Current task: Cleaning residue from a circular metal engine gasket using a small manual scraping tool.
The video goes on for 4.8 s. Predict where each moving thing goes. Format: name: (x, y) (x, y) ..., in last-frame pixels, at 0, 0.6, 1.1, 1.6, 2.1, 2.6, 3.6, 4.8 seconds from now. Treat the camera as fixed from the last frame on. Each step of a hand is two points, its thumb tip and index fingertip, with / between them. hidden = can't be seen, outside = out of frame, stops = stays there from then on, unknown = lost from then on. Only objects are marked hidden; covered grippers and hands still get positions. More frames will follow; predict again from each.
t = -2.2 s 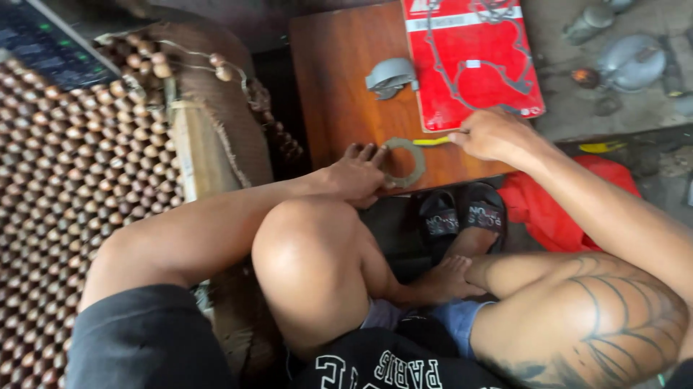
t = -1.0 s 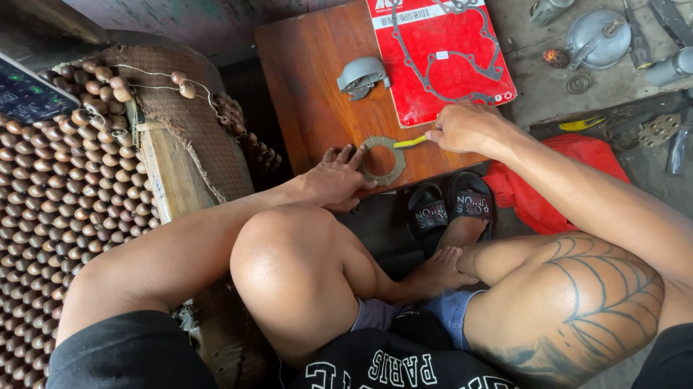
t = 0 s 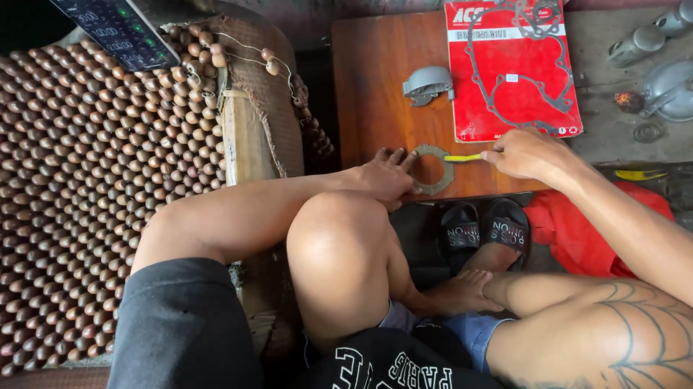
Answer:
right hand: (485, 154)/(491, 160) (488, 155)/(494, 162) (490, 157)/(494, 162) (491, 158)/(494, 163) (491, 161)/(496, 166) (491, 161)/(495, 163) (490, 162)/(496, 170) (495, 164)/(500, 175)

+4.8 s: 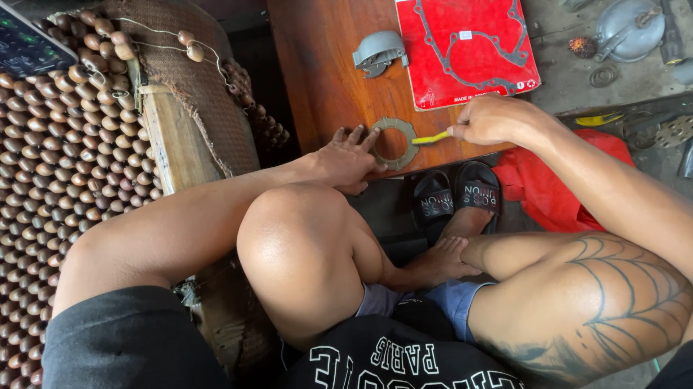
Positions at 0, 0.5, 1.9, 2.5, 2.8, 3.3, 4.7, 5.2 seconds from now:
yellow scraping tool: (432, 138) (431, 140) (427, 146) (428, 145) (428, 145) (427, 146) (428, 139) (419, 153)
right hand: (456, 130)/(463, 140) (456, 132)/(463, 140) (450, 139)/(456, 148) (450, 139)/(455, 144) (448, 138)/(455, 144) (447, 136)/(456, 145) (448, 133)/(456, 140) (438, 144)/(446, 154)

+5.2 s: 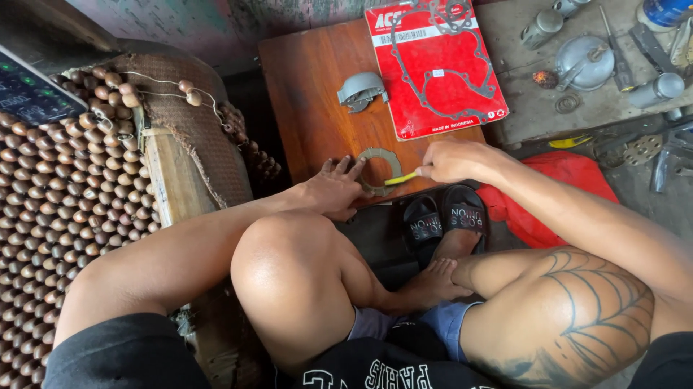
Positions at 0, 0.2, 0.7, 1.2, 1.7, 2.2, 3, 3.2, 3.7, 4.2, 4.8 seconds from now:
yellow scraping tool: (402, 179) (407, 171) (402, 176) (404, 173) (405, 167) (398, 178) (402, 171) (404, 166) (399, 167) (397, 143) (387, 150)
left hand: (355, 213)/(366, 196) (354, 213)/(367, 197) (355, 212)/(369, 197) (354, 213)/(368, 197) (353, 213)/(368, 195) (354, 214)/(364, 196) (359, 202)/(374, 187) (371, 180)/(388, 166) (669, 245)/(685, 229) (673, 252)/(655, 245) (592, 184)/(562, 188)
right hand: (418, 171)/(426, 180) (424, 166)/(432, 172) (420, 167)/(428, 176) (420, 167)/(429, 173) (421, 160)/(429, 168) (414, 172)/(421, 179) (420, 167)/(427, 173) (423, 162)/(427, 165) (411, 157)/(428, 164) (414, 138)/(428, 149) (405, 142)/(429, 148)

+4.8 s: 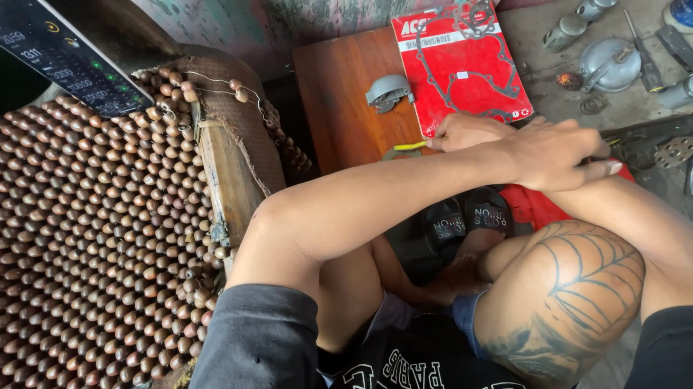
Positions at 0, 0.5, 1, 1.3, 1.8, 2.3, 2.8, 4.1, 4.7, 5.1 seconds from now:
yellow scraping tool: (412, 146) (413, 142) (421, 146) (420, 143) (422, 136) (417, 133) (414, 131) (426, 134) stops
left hand: (617, 167)/(587, 175) (676, 291)/(662, 273) (393, 152)/(395, 140) (380, 182)/(389, 159) (363, 209)/(397, 175) (364, 212)/(403, 182) (360, 212)/(405, 184) (375, 196)/(398, 163) (372, 186)/(391, 149) (368, 187)/(391, 149)
right hand: (429, 137)/(452, 143) (428, 138)/(450, 146) (437, 143)/(443, 147) (439, 141)/(443, 143) (441, 137)/(444, 142) (436, 134)/(437, 138) (428, 127)/(440, 133) (440, 130)/(467, 140) (443, 129)/(458, 132) (444, 130)/(465, 140)

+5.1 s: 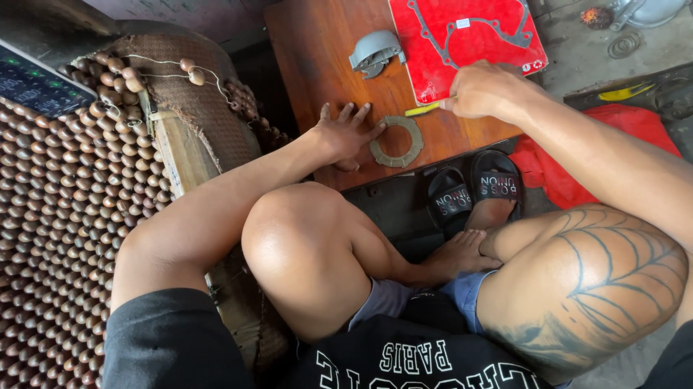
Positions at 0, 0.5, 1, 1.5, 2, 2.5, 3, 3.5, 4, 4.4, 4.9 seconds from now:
yellow scraping tool: (423, 109) (425, 118) (426, 128) (431, 130) (430, 133) (430, 135) (430, 138) (431, 132) (426, 124) (438, 134) (437, 130)
right hand: (440, 101)/(465, 111) (441, 111)/(459, 116) (443, 119)/(456, 118) (449, 122)/(462, 122) (446, 126)/(465, 123) (447, 127)/(466, 128) (448, 131)/(461, 132) (448, 123)/(460, 125) (445, 121)/(464, 128) (456, 126)/(471, 130) (453, 121)/(466, 123)

